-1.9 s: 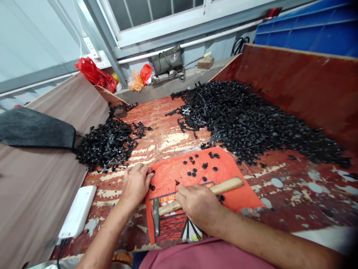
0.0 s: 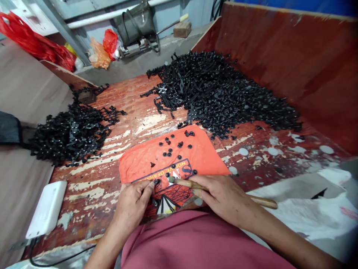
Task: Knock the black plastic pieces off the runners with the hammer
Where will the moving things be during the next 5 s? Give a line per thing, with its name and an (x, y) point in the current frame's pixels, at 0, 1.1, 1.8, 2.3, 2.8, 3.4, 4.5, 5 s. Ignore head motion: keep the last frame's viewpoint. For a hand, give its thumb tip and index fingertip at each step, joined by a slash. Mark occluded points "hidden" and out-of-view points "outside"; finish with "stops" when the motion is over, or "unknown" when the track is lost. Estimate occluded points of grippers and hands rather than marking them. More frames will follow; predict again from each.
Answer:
green-headed hammer with wooden handle: (215, 191) (194, 186) (195, 184) (193, 163) (179, 172) (175, 175) (180, 164) (165, 183)
black plastic runner: (156, 190) (155, 190) (156, 190) (135, 183) (142, 180) (153, 189) (144, 187) (139, 175)
left hand: (154, 182)/(151, 199) (152, 182)/(145, 198) (153, 183)/(148, 199) (134, 179)/(139, 187) (141, 177)/(145, 184) (162, 197)/(161, 196) (141, 177)/(146, 178) (139, 170)/(136, 172)
right hand: (196, 187)/(187, 186) (183, 184)/(167, 169) (179, 184)/(164, 170) (186, 166)/(178, 155) (169, 178)/(160, 171) (163, 183)/(156, 183) (171, 164)/(169, 168) (156, 192)/(156, 194)

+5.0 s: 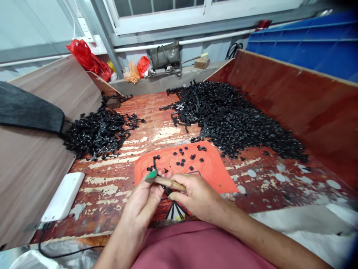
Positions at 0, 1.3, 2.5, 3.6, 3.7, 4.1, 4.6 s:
green-headed hammer with wooden handle: (182, 188) (190, 164) (209, 178) (204, 181) stops
black plastic runner: (158, 176) (126, 183) (159, 171) (161, 171) (160, 171) (162, 176) (161, 177)
left hand: (159, 172)/(156, 173) (134, 178)/(133, 180) (166, 172)/(163, 177) (167, 172)/(166, 175) (168, 171)/(166, 173) (168, 171)/(164, 170) (167, 171)/(162, 172)
right hand: (173, 194)/(174, 196) (175, 163)/(175, 165) (202, 176)/(194, 175) (189, 177)/(176, 164) stops

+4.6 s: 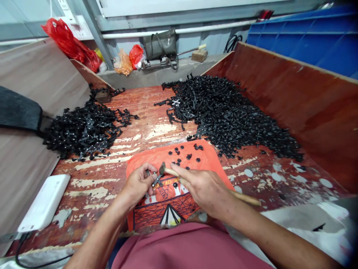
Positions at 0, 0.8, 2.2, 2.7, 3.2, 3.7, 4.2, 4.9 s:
green-headed hammer with wooden handle: (200, 183) (220, 170) (201, 154) (220, 157) (219, 171) (218, 169) (221, 165) (213, 154)
black plastic runner: (155, 179) (158, 151) (161, 152) (162, 153) hidden hidden hidden hidden
black plastic runner: hidden hidden hidden hidden hidden (183, 119) (169, 131) (186, 161)
left hand: (161, 173)/(156, 173) (165, 151)/(158, 144) (168, 150)/(162, 145) (169, 151)/(163, 147) (99, 97)/(93, 87) (183, 125)/(182, 123) (169, 134)/(166, 125) (177, 153)/(180, 135)
right hand: (183, 180)/(171, 164) (215, 167)/(206, 153) (190, 152)/(180, 139) (215, 153)/(205, 141) (213, 165)/(203, 153) (214, 165)/(204, 151) (215, 162)/(205, 153) (203, 159)/(201, 158)

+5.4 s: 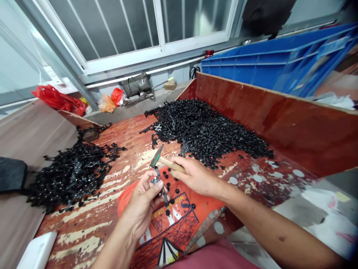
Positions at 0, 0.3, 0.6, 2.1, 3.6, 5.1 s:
green-headed hammer with wooden handle: (179, 169) (180, 192) (184, 202) (184, 190) (202, 192) (187, 178)
black plastic runner: (161, 188) (161, 192) (163, 188) (165, 209) (156, 191) (152, 191)
left hand: (166, 182)/(159, 178) (165, 188)/(155, 175) (161, 186)/(160, 183) (167, 199)/(169, 192) (158, 188)/(158, 196) (155, 183)/(156, 182)
right hand: (173, 174)/(176, 175) (174, 199)/(174, 197) (180, 201)/(180, 206) (180, 191)/(171, 191) (191, 188)/(178, 178) (179, 184)/(173, 175)

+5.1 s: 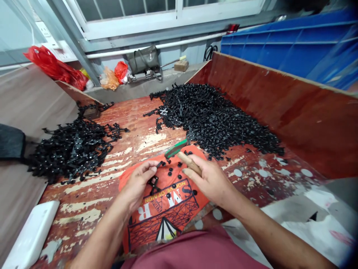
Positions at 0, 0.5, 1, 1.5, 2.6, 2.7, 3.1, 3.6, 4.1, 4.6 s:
green-headed hammer with wooden handle: (193, 166) (186, 173) (185, 161) (207, 176) (201, 161) (199, 157) (200, 166) (194, 158) (187, 168) (192, 178)
black plastic runner: (156, 175) (169, 177) (154, 168) (159, 165) (161, 154) (161, 154) (161, 153) (156, 154) (151, 172) (150, 170)
left hand: (159, 167)/(159, 167) (171, 182)/(168, 166) (164, 169)/(161, 161) (166, 163)/(162, 158) (166, 155)/(161, 146) (167, 155)/(161, 146) (167, 155)/(161, 147) (161, 155)/(157, 145) (157, 168)/(152, 165) (156, 168)/(153, 166)
right hand: (184, 170)/(178, 161) (179, 176)/(181, 179) (180, 166)/(179, 166) (200, 177)/(197, 178) (197, 159)/(185, 146) (193, 154)/(183, 139) (183, 157)/(173, 145) (187, 157)/(182, 154) (177, 165)/(164, 153) (173, 174)/(163, 163)

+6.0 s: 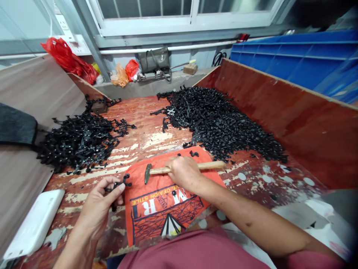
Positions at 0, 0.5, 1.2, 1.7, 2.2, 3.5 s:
green-headed hammer with wooden handle: (182, 169) (190, 163) (204, 172) (205, 178) (201, 150) (178, 183)
black plastic runner: (117, 188) (139, 174) (158, 169) (156, 168) (154, 169) (149, 167)
left hand: (126, 184)/(120, 183) (147, 172)/(142, 171) (165, 165)/(158, 164) (165, 164)/(158, 165) (162, 163)/(156, 164) (159, 166)/(152, 161)
right hand: (169, 169)/(169, 171) (175, 162)/(173, 162) (194, 171)/(185, 162) (186, 173)/(174, 160) (194, 152)/(192, 152) (164, 189)/(158, 172)

